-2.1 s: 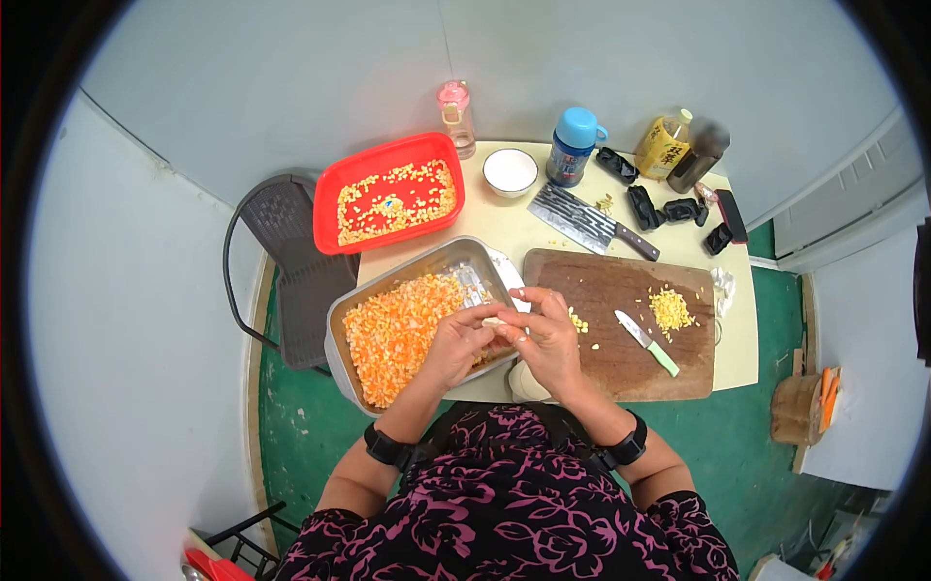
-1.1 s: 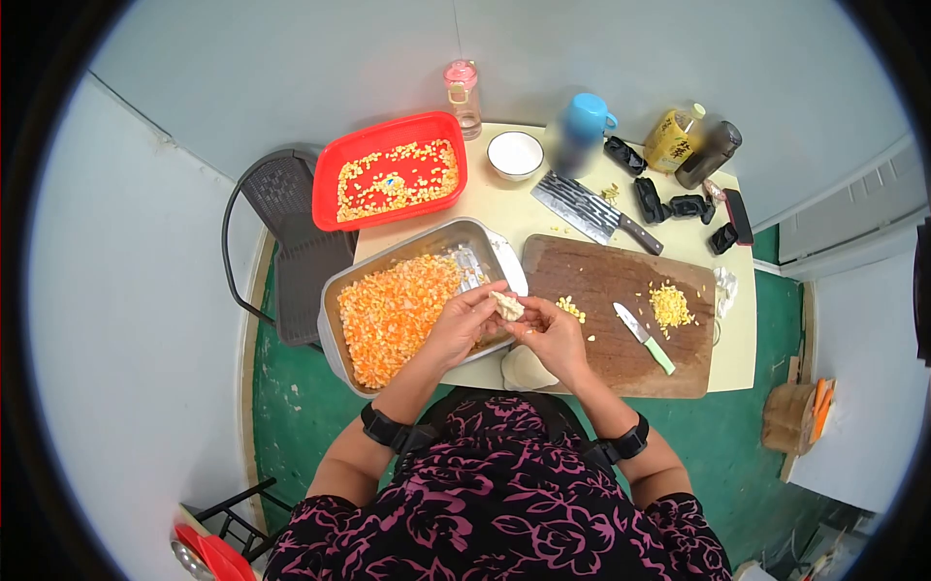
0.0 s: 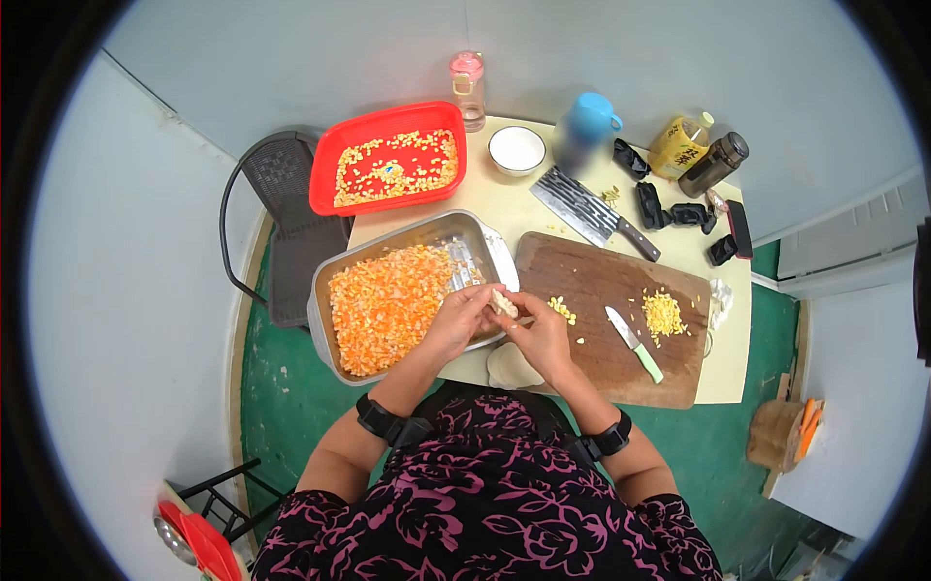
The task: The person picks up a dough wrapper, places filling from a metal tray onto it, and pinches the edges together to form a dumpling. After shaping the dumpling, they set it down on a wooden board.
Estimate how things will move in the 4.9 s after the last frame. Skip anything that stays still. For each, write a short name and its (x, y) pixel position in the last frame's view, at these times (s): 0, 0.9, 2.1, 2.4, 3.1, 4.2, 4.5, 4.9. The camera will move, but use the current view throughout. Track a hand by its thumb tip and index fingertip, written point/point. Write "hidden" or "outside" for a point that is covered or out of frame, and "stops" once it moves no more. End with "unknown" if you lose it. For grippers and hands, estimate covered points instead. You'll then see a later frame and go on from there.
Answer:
folded dumpling: (503, 304) (561, 270) (533, 250) stops
round dough wrapper: hidden hidden hidden hidden (523, 358) (505, 365) (504, 366) (514, 362)
left hand: (486, 291)/(504, 291) (460, 310)/(468, 306) (441, 313)/(446, 308) (437, 316)/(443, 310) (443, 315)/(449, 308) (452, 336)/(456, 330) (456, 338)/(460, 332) (449, 338)/(452, 332)
right hand: (500, 320)/(508, 296) (555, 277)/(562, 265) (535, 258)/(540, 243) (534, 257)/(538, 241) (542, 260)/(552, 243) (513, 362)/(507, 348) (511, 365)/(506, 353) (521, 364)/(520, 356)

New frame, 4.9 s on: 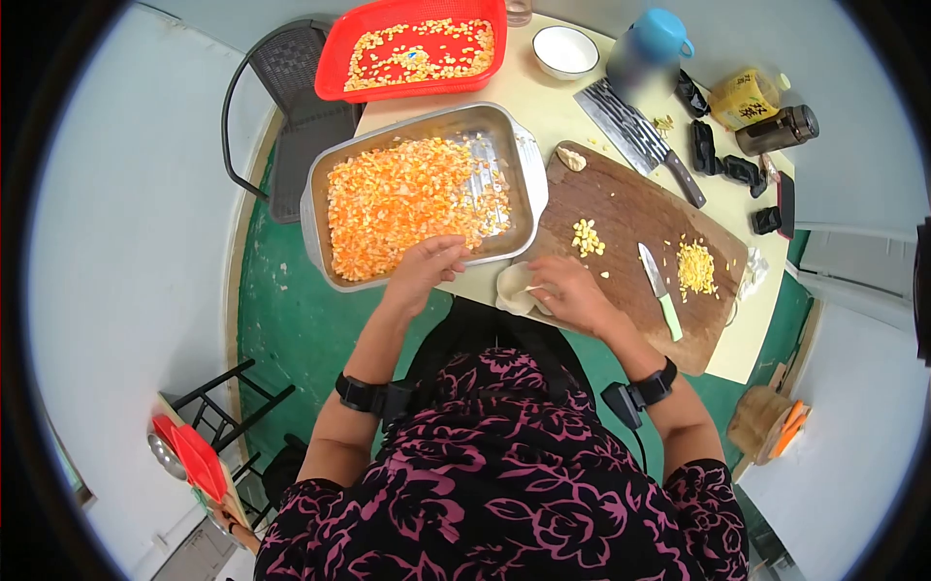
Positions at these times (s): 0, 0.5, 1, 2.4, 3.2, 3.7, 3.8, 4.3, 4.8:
round dough wrapper: (529, 289) (447, 249) (369, 232) (386, 219) (393, 216) (394, 215) (394, 216) (387, 218) (383, 221)
pinch of orange vegetable filling: hidden hidden hidden (421, 205) (396, 211) (398, 213) (397, 215) stops
left hand: (457, 248)/(463, 241) (420, 200)/(484, 205) (361, 225)/(379, 213) (376, 200)/(397, 197) (390, 197)/(409, 190) (391, 200)/(409, 192) (392, 200)/(410, 192) (376, 202)/(395, 197) (378, 203)/(401, 197)
right hand: (537, 292)/(538, 283) (465, 233)/(464, 210) (466, 214)/(486, 200) (418, 212)/(423, 200) (402, 220)/(396, 198) (409, 219)/(403, 205) (406, 218)/(401, 206) (440, 204)/(446, 195) (412, 226)/(407, 208)

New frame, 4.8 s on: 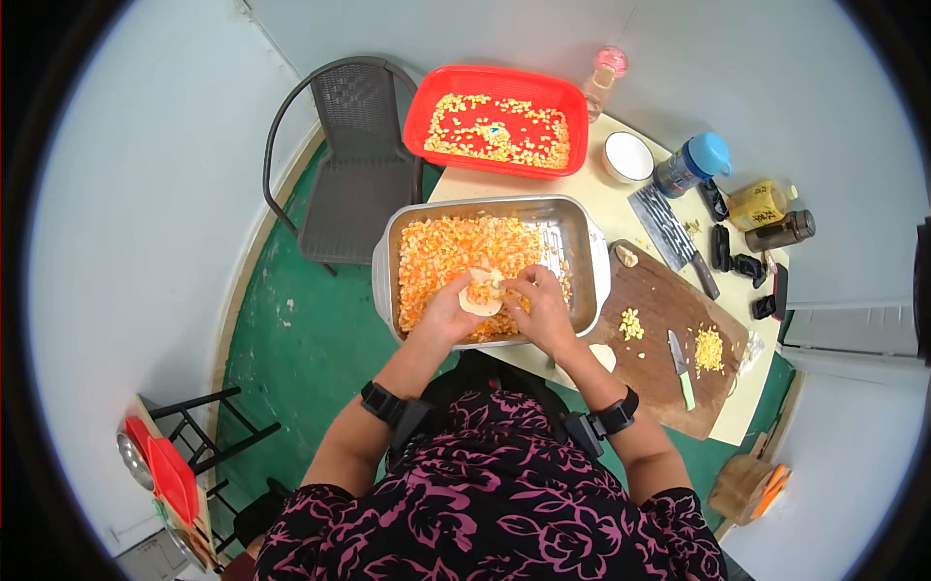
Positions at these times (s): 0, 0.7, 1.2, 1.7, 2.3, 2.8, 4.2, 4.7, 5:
round dough wrapper: (483, 292) (511, 302) (503, 298) (504, 302) (513, 304) stops
pinch of orange vegetable filling: (483, 292) (512, 303) (500, 299) (504, 302) (513, 304) (515, 303) (518, 305) (516, 311) (515, 314)
left hand: (467, 272)/(486, 270) (504, 282)/(515, 280) (488, 276)/(506, 275) (486, 278)/(505, 274) (505, 280)/(522, 277) (500, 276)/(520, 273) (506, 274)/(526, 278) (519, 281)/(532, 282) (515, 281)/(526, 283)
right hand: (511, 301)/(510, 284) (534, 301)/(534, 298) (547, 317)/(547, 306) (534, 319)/(540, 299) (532, 328)/(537, 317) (533, 322)/(539, 313) (533, 305)/(536, 297) (532, 314)/(533, 306) (527, 320)/(529, 312)

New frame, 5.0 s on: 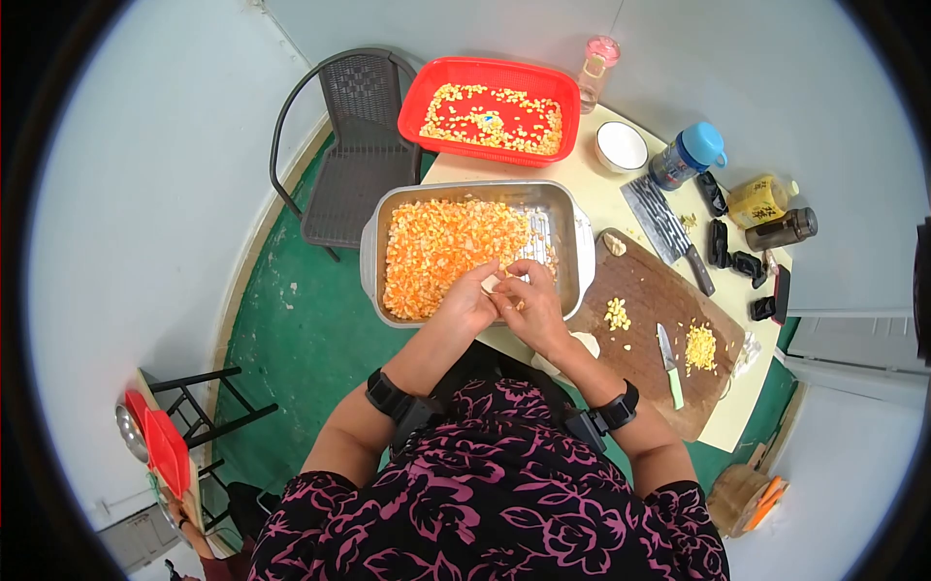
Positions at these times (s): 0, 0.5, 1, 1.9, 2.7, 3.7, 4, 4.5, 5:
round dough wrapper: (495, 285) (492, 288) (488, 283) (493, 269) (494, 264) (496, 268) (496, 267) stops
pinch of orange vegetable filling: (490, 292) (489, 297) (487, 291) (490, 272) (494, 267) (497, 279) (498, 280) (496, 275) (495, 269)
left hand: (493, 261)/(506, 264) (485, 263)/(492, 265) (483, 264)/(489, 256) (479, 239)/(502, 238) (460, 232)/(500, 232) (503, 253)/(503, 239) (501, 252)/(502, 237) (497, 246)/(495, 232) (497, 244)/(495, 230)
right hand: (499, 297)/(501, 290) (535, 283)/(538, 278) (513, 296)/(511, 276) (510, 290)/(516, 274) (524, 277)/(525, 270) (520, 282)/(520, 273) (521, 282)/(519, 275) (523, 291)/(530, 281) (508, 295)/(518, 276)

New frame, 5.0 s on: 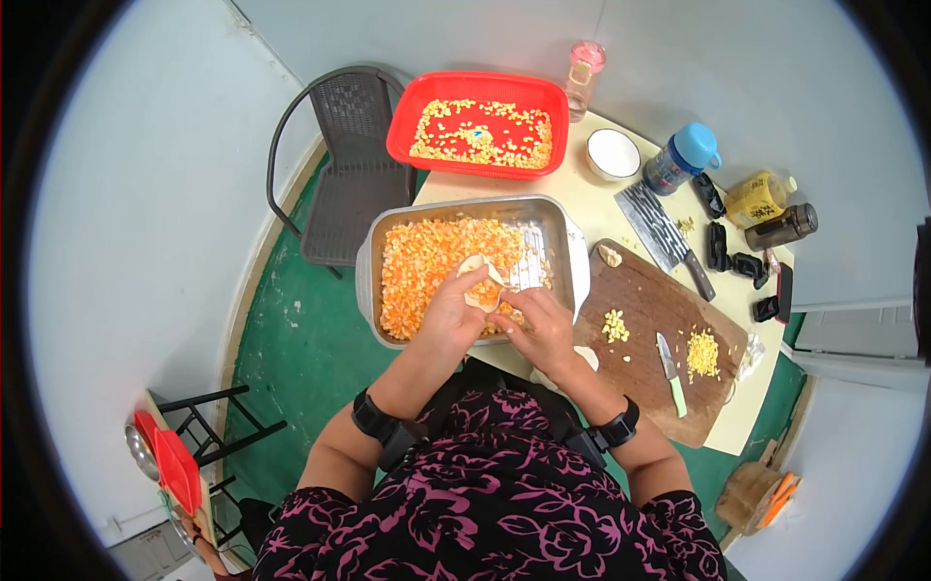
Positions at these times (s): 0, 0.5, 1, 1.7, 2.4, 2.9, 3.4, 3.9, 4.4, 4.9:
round dough wrapper: (483, 283) (486, 284) (490, 285) (492, 290) (496, 292) (498, 302) (499, 304) (500, 308) (500, 307) (508, 315)
pinch of orange vegetable filling: (484, 292) (487, 292) (491, 293) (495, 297) (499, 298) (497, 304) (497, 306) (499, 309) (498, 310) (505, 318)
left hand: (485, 267)/(483, 252) (488, 269)/(487, 254) (490, 274)/(487, 258) (491, 277)/(490, 260) (493, 274)/(493, 257) (491, 271)/(490, 263) (499, 283)/(489, 269) (502, 284)/(493, 272) (502, 287)/(496, 274) (516, 293)/(518, 283)
right hand: (498, 318)/(507, 298) (503, 315)/(507, 306) (510, 310)/(517, 308) (509, 313)/(519, 297) (516, 317)/(522, 303) (521, 312)/(526, 308) (524, 308)/(531, 307) (525, 313)/(529, 311) (544, 314)/(543, 300) (545, 331)/(529, 324)

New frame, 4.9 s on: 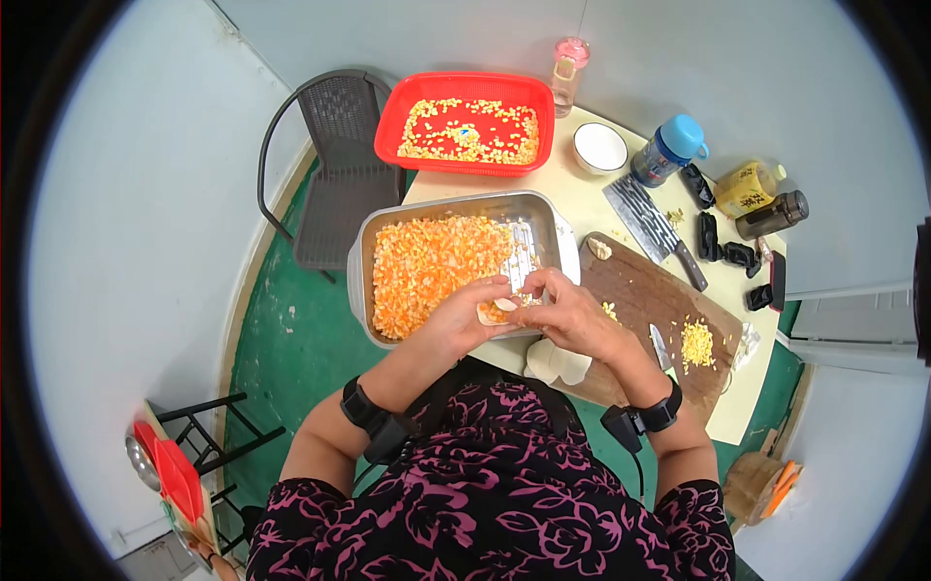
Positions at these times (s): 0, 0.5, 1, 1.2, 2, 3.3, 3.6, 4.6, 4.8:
left hand: (505, 287)/(507, 277) (507, 287)/(517, 282) (506, 285)/(508, 276) (506, 285)/(508, 277) (507, 287)/(509, 280) (508, 293)/(515, 292) (515, 306)/(524, 276) (525, 327)/(533, 301) (525, 321)/(533, 294)
right hand: (535, 324)/(518, 317) (538, 328)/(521, 327) (530, 321)/(532, 314) (530, 319)/(532, 310) (530, 323)/(526, 301) (529, 331)/(529, 321) (536, 325)/(538, 318) (539, 332)/(550, 320) (541, 325)/(556, 319)

